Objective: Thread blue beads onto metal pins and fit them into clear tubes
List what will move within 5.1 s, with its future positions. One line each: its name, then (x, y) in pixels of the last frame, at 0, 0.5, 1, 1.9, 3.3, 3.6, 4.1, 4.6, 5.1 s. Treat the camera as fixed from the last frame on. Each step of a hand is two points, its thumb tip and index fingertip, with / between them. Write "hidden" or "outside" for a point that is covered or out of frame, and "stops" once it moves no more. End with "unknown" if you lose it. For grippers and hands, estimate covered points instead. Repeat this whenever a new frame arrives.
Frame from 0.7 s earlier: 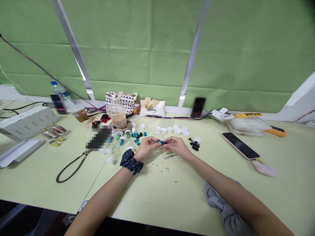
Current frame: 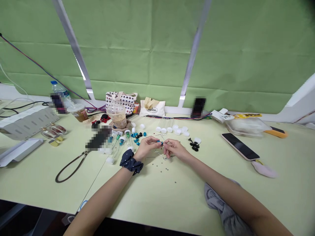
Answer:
blue bead on metal pin: (161, 144) (161, 143) (161, 145) (162, 146) (164, 148) stops
left hand: (160, 145)/(159, 141) (162, 147)/(159, 144) (163, 148)/(161, 145) (161, 146)/(156, 145) (162, 148)/(163, 146) stops

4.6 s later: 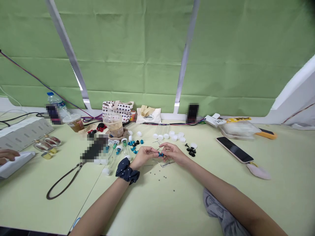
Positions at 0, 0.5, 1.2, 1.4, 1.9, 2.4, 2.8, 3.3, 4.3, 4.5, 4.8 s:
right hand: (164, 152)/(161, 148) (164, 150)/(161, 148) (164, 151)/(161, 147) (164, 151)/(161, 148) (163, 151)/(162, 149) (162, 151)/(163, 156) (162, 150)/(163, 156) (163, 150)/(163, 155) (163, 152)/(164, 149) stops

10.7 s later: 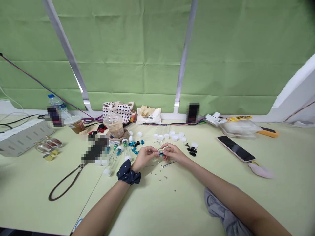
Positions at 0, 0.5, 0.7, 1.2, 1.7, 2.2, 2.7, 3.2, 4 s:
blue bead on metal pin: (162, 154) (166, 156) (166, 156) (167, 156) (172, 147) (173, 145) (170, 149) (165, 148) hidden
clear plastic tube: hidden hidden hidden hidden hidden (149, 135) (157, 145) (155, 148) (158, 150)
left hand: (159, 154)/(158, 154) (158, 159)/(160, 162) (158, 160)/(160, 162) (162, 159)/(162, 161) (150, 141)/(150, 136) (155, 140)/(157, 136) (163, 150)/(166, 147) (164, 152)/(165, 146) (166, 153)/(168, 147)
right hand: (164, 151)/(162, 150) (160, 160)/(163, 156) (159, 161)/(163, 157) (160, 161)/(163, 156) (166, 146)/(167, 149) (167, 144)/(167, 144) (164, 149)/(166, 148) (167, 145)/(167, 143) (168, 144)/(168, 144)

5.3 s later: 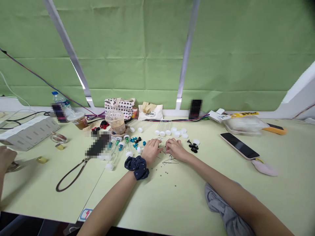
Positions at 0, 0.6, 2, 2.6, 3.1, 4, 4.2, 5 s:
clear plastic tube: (156, 147) (156, 147) (151, 143) (151, 143) (152, 142) (156, 148) (156, 148) (147, 141)
white tube cap: hidden hidden hidden (177, 139) (174, 138) (159, 143) (158, 142) (158, 138)
left hand: (163, 149)/(162, 144) (166, 150)/(165, 139) (152, 141)/(155, 138) (154, 141)/(155, 138) (155, 141)/(152, 134) (160, 149)/(159, 147) (158, 149)/(158, 146) (117, 163)/(112, 159)
right hand: (166, 150)/(168, 151) (166, 146)/(163, 148) (177, 141)/(176, 138) (175, 141)/(176, 142) (171, 140)/(173, 136) (155, 143)/(159, 143) (154, 141)/(156, 143) (152, 136)/(154, 138)

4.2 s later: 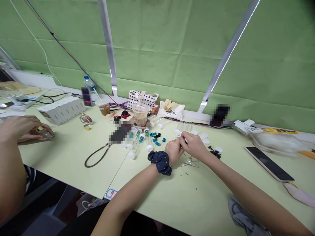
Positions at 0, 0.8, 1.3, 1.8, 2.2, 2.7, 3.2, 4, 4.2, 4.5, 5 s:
clear plastic tube: (178, 146) (170, 137) (148, 136) (138, 138) (137, 143) stops
white tube cap: (185, 140) (184, 136) (153, 139) hidden hidden hidden (131, 153) stops
white-capped clear tube with blue bead: (137, 145) (137, 144) (130, 143) (125, 153) (126, 159) (132, 160) (137, 159) (142, 162) (143, 163) (145, 167) (156, 184)
left hand: (183, 147)/(183, 145) (141, 151)/(136, 147) (132, 142)/(127, 139) (128, 137)/(133, 139) (134, 141)/(139, 147) (147, 148)/(146, 154) (153, 159)/(148, 159) (155, 167)/(150, 161) (158, 171)/(151, 162) (160, 175)/(154, 165) (173, 193)/(171, 180)
right hand: (182, 138)/(183, 141) (181, 133)/(181, 135) (154, 139)/(152, 137) (140, 156)/(140, 145) (159, 148)/(157, 143) (186, 144)/(184, 144) (178, 154)/(177, 153) (170, 157)/(170, 161) (170, 158)/(169, 159) (165, 163)/(164, 165) (161, 157)/(163, 164)

